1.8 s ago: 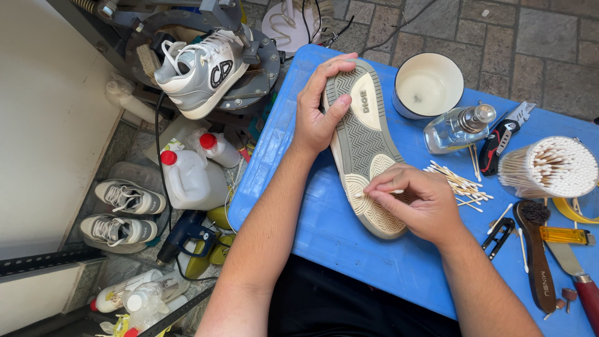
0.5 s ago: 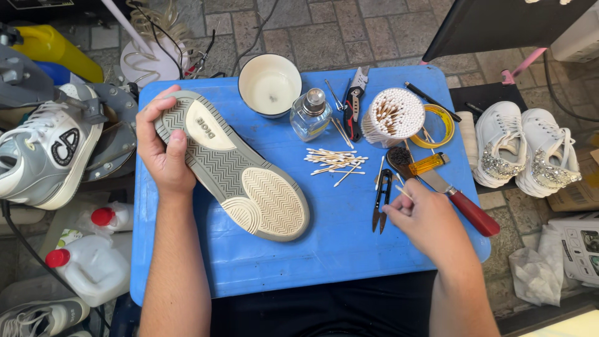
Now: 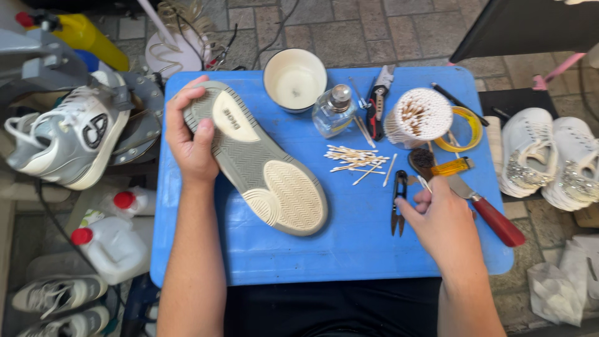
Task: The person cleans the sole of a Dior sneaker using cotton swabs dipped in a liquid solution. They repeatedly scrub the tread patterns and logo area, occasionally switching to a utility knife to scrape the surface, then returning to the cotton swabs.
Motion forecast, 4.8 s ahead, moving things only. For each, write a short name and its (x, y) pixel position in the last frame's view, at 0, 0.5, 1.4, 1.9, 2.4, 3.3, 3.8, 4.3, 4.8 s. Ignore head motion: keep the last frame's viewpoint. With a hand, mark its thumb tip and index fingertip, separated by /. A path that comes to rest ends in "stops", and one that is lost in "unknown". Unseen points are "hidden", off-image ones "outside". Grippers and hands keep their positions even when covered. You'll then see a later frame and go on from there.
black thread snips: (399, 202) (386, 199) (313, 176) (309, 193) (310, 182) (304, 184) stops
wooden cotton swab: (426, 185) (420, 184) (341, 181) (341, 195) (336, 183) (332, 186) stops
left hand: (211, 121)/(201, 91) (218, 119)/(210, 90) stops
right hand: (400, 205)/(424, 200) (392, 210)/(415, 203) (300, 187)/(335, 176) (297, 196)/(325, 198) (296, 189)/(329, 180) (292, 192)/(322, 182) (293, 189)/(326, 178) stops

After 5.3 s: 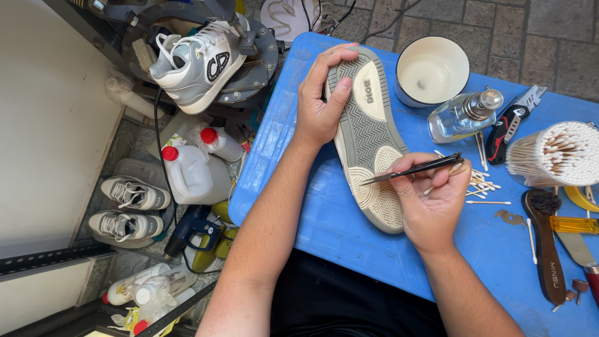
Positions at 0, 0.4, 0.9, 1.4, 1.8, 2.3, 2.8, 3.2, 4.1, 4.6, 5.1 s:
black thread snips: (414, 169) (412, 172) (413, 171) (416, 175) (433, 178) (422, 181) (506, 223) (538, 211) stops
wooden cotton swab: (442, 180) (437, 182) (441, 180) (439, 185) (457, 198) (450, 199) (526, 216) (525, 210) hidden hidden hidden
left hand: (349, 81)/(352, 55) (349, 81)/(352, 56) (350, 82)/(352, 56) (350, 82)/(354, 56) (351, 82)/(353, 56) (351, 82)/(353, 56) (348, 83)/(352, 55) (343, 84)/(343, 45) (340, 86)/(332, 44) (336, 83)/(332, 43) (335, 83)/(331, 44)
right hand: (392, 176)/(434, 178) (390, 178)/(431, 179) (392, 177)/(433, 179) (391, 180)/(433, 181) (408, 191)/(452, 191) (402, 197)/(443, 197) (490, 224)/(515, 227) (508, 214)/(520, 220) (473, 160)/(480, 156) (457, 183)/(461, 178) (484, 167)/(487, 164)

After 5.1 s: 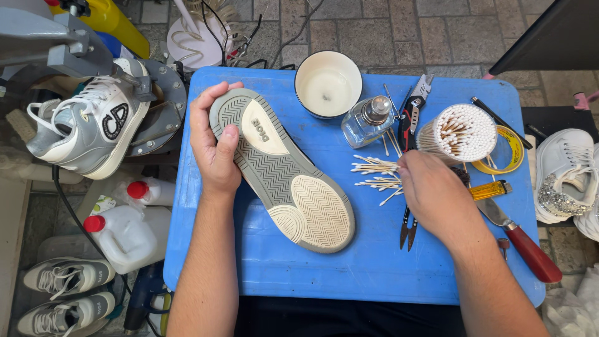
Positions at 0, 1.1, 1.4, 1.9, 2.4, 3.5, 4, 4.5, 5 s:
wooden cotton swab: hidden (416, 148) (420, 103) (426, 107) (425, 109) (428, 111) (427, 113) (428, 113) (463, 108)
right hand: (401, 170)/(404, 166) (428, 155)/(425, 164) (423, 109)/(420, 108) (382, 118)/(413, 114) (379, 120)/(413, 116) (379, 121)/(414, 118) (379, 121)/(414, 118) (379, 119)/(414, 117) (446, 111)/(429, 121)

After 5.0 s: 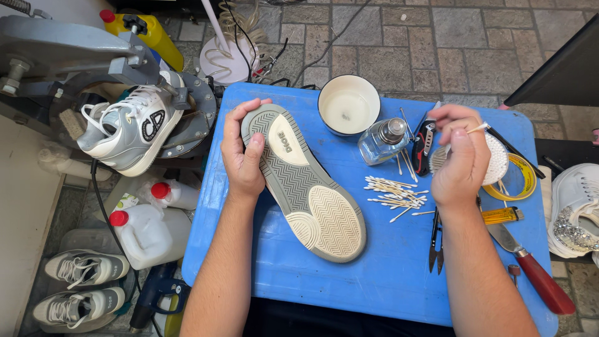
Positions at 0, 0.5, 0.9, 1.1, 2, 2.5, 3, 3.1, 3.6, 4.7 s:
wooden cotton swab: (471, 130) (434, 130) (429, 132) (426, 132) (358, 195) (343, 198) (343, 199) (340, 200) (340, 200) (335, 196)
left hand: (260, 136)/(255, 103) (260, 137)/(255, 104) (261, 137)/(256, 104) (264, 137)/(257, 102) (257, 137)/(250, 109) (251, 140)/(249, 114) stops
right hand: (455, 131)/(439, 140) (434, 127)/(435, 114) (425, 129)/(421, 126) (423, 130)/(422, 129) (356, 195)/(357, 185) (339, 198)/(340, 189) (336, 197)/(336, 189) stops

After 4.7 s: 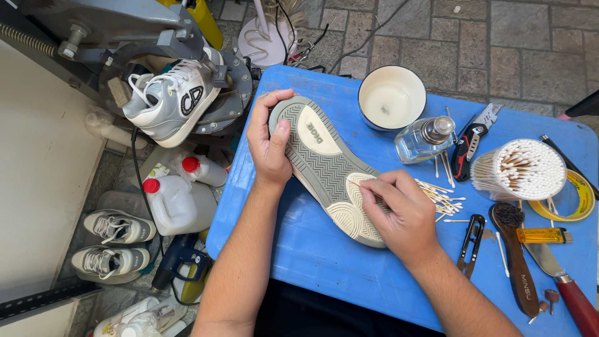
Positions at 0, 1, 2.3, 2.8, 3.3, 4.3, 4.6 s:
wooden cotton swab: (367, 189) (472, 134) (377, 191) (374, 187) (371, 186) (365, 193) (364, 193)
left hand: (285, 124)/(288, 96) (289, 123)/(290, 93) (284, 130)/(298, 96) (284, 128)/(295, 97) (287, 130)/(297, 99) (281, 135)/(289, 100) (281, 135)/(289, 101)
right hand: (364, 191)/(365, 182) (465, 129)/(474, 130) (374, 195)/(375, 185) (375, 195)/(374, 181) (375, 197)/(371, 184) (372, 203)/(366, 189) (372, 204)/(367, 190)

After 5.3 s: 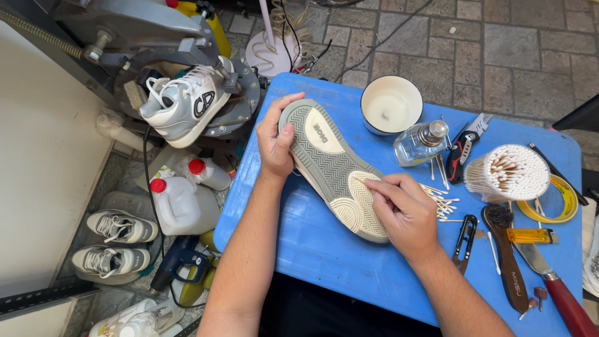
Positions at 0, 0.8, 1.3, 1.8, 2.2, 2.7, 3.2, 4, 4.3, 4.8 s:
wooden cotton swab: (369, 184) (370, 182) (459, 131) (402, 171) (376, 179) (371, 181) (375, 181) (368, 185) (370, 184) (365, 189)
right hand: (375, 195)/(369, 181) (381, 190)/(375, 178) (466, 139)/(465, 130) (418, 177)/(413, 167) (383, 188)/(380, 177) (379, 191)/(374, 178) (380, 194)/(375, 179) (378, 195)/(372, 182) (378, 197)/(372, 183) (371, 196)/(369, 184)

